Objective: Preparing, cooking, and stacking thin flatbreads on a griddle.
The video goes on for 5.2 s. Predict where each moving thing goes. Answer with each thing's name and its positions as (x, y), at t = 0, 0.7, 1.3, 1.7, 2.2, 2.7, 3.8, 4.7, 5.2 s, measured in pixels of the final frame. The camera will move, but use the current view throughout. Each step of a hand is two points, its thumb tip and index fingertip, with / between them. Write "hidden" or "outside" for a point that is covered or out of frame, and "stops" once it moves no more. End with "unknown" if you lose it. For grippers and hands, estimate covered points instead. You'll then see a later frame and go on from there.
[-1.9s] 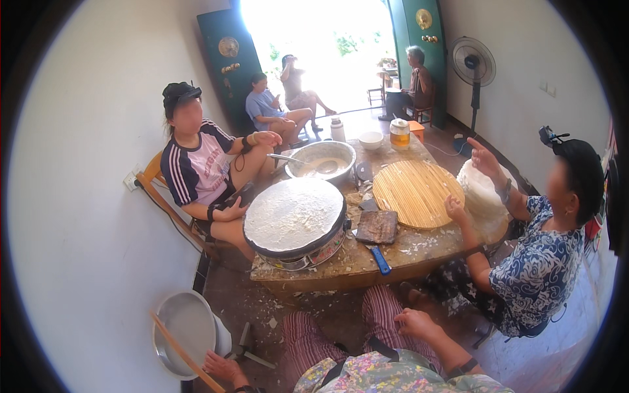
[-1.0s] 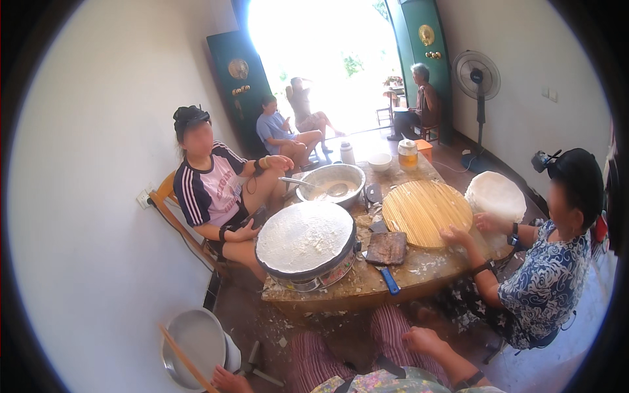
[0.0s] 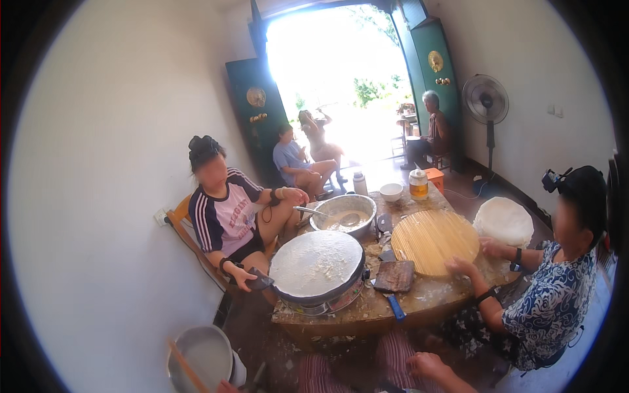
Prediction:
long flat wooden stick: (192, 376) (192, 376) (192, 376) (192, 376) (192, 376) (192, 376) (197, 378) (161, 350) (300, 339)
left hand: (237, 388)/(224, 381) (233, 389)/(221, 378) (234, 388)/(221, 377) (232, 389)/(220, 378) (232, 388)/(220, 377) (233, 389)/(219, 378) outside/(204, 390) outside outside
right hand: (411, 373)/(408, 362) (411, 372)/(409, 360) (412, 368)/(408, 360) (412, 371)/(410, 360) (415, 370)/(412, 358) (415, 370)/(413, 359) (409, 345)/(403, 339) (348, 369)/(335, 353) (330, 350)/(320, 320)

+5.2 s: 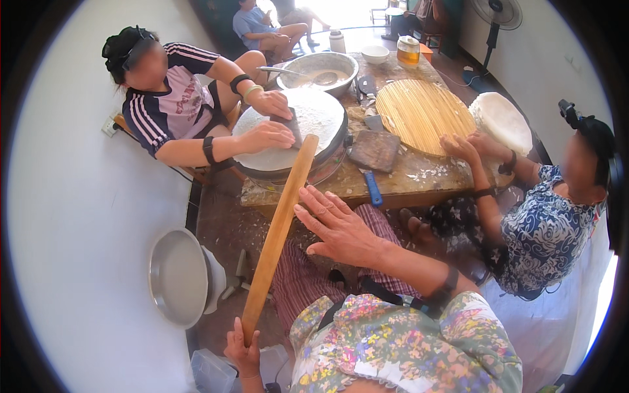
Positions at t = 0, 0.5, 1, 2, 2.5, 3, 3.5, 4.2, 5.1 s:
long flat wooden stick: (276, 237) (274, 224) (287, 179) (285, 208) (273, 251) (283, 241) (249, 248) (255, 236) (249, 244)
left hand: (259, 329)/(236, 316) (247, 316)/(233, 294) (246, 262)/(240, 235) (247, 292)/(239, 267) (261, 336)/(244, 317) (277, 328)/(260, 308) (263, 326)/(242, 309) (242, 315)/(229, 297) (259, 322)/(242, 302)
right hand: (315, 246)/(300, 206) (293, 215)/(292, 180) (303, 164)/(309, 141) (305, 191)/(313, 164) (285, 228)/(287, 199) (294, 215)/(295, 187) (254, 220)/(249, 195) (267, 214)/(269, 186) (256, 209)/(251, 188)

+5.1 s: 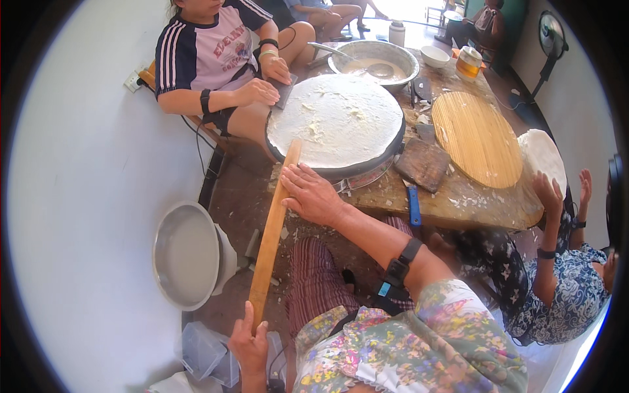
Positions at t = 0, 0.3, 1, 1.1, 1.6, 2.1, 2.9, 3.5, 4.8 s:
long flat wooden stick: (270, 238) (266, 235) (359, 193) (364, 196) (386, 209) (386, 192) (380, 235) (350, 227) (338, 126)
left hand: (263, 324)/(249, 301) (254, 325)/(242, 304) (286, 323)/(275, 296) (290, 322)/(281, 294) (305, 324)/(297, 297) (309, 323)/(303, 298) (303, 348)/(303, 327) (294, 334)/(291, 303) (275, 182)/(275, 159)
right hand: (285, 198)/(285, 172) (275, 209)/(281, 186) (344, 264)/(359, 219) (348, 255)/(360, 222) (365, 246)/(367, 241) (368, 236)/(373, 227) (377, 244)/(378, 234) (363, 218)/(357, 199) (356, 114)/(368, 99)

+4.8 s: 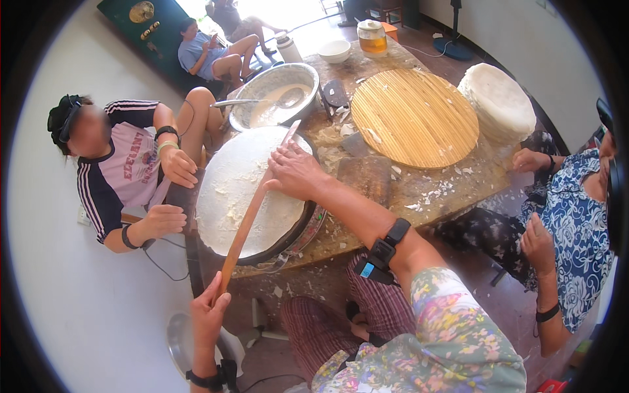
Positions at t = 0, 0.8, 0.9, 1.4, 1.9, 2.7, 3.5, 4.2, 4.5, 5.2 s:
long flat wooden stick: (254, 208) (275, 252) (260, 229) (251, 202) (269, 237) (279, 286) (287, 295) (291, 282) (311, 294) (359, 309)
left hand: (226, 295)/(217, 272) (244, 346)/(232, 325) (238, 338)/(225, 316) (214, 283)/(210, 263) (224, 316)/(221, 294) (264, 370)/(250, 352) (267, 374)/(254, 357) (279, 363)/(264, 344) (297, 378)/(284, 360) outside/(312, 379)
right hand: (265, 184)/(273, 154) (288, 240)/(291, 200) (274, 229)/(275, 189) (266, 190)/(272, 159) (282, 234)/(290, 195) (287, 289)/(288, 249) (290, 291)/(294, 256) (296, 258)/(300, 232) (312, 285)/(318, 255) (352, 328)/(354, 295)

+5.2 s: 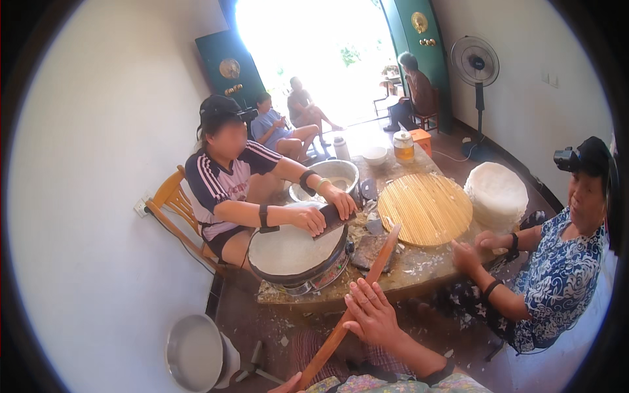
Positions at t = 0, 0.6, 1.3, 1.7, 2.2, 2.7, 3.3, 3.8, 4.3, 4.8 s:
long flat wooden stick: (352, 311) (306, 307) (306, 311) (323, 299) (339, 287) (341, 290) (310, 305) (311, 299) (296, 264) (302, 258)
left hand: outside/(299, 375) outside/(275, 381) outside/(275, 385) (295, 380)/(286, 372) (299, 371)/(293, 363) (299, 374)/(290, 369) (291, 376)/(281, 365) (285, 366)/(276, 349) (270, 327)/(265, 311) (268, 310)/(265, 294)
right hand: (345, 321)/(350, 296) (337, 347)/(337, 316) (356, 286)/(360, 253) (316, 324)/(311, 296) (320, 326)/(315, 302) (322, 320)/(319, 299) (300, 309)/(297, 291) (301, 294)/(299, 277) (295, 243)/(306, 223) (308, 238)/(322, 221)

